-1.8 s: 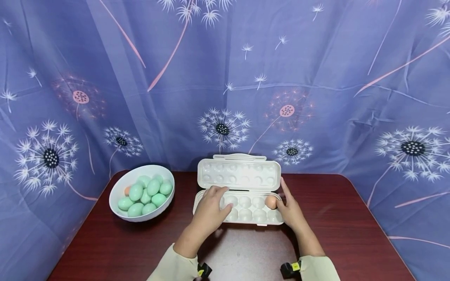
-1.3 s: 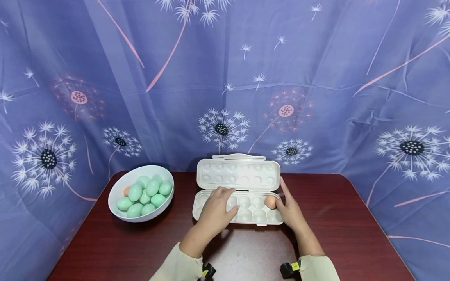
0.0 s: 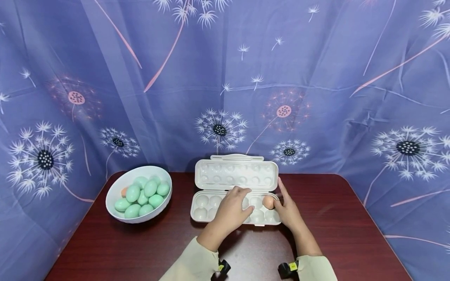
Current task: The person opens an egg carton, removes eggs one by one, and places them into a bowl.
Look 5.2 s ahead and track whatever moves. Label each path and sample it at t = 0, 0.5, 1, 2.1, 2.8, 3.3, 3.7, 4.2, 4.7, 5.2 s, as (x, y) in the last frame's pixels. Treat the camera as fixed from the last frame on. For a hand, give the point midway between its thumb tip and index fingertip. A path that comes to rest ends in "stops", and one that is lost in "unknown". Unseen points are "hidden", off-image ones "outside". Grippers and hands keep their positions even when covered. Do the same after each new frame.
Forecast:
left hand: (254, 198) (260, 200) (266, 201) (272, 203) stops

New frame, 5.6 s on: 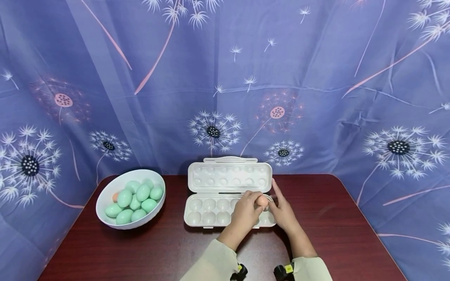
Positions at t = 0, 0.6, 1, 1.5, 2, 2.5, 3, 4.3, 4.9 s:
brown egg: (262, 201) (259, 200) (258, 200) (256, 198) (252, 197) (245, 195) (241, 193) (226, 189) (217, 188)
left hand: (266, 201) (263, 200) (261, 200) (260, 198) (255, 198) (249, 195) (245, 193) (230, 188) (220, 188)

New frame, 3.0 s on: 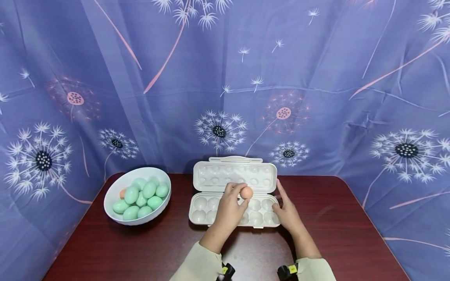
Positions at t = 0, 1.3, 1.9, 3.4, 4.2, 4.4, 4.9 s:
brown egg: (246, 193) (231, 188) (222, 187) (196, 185) (177, 185) (173, 185) (162, 184)
left hand: (250, 193) (235, 188) (225, 187) (198, 184) (180, 184) (176, 184) (165, 183)

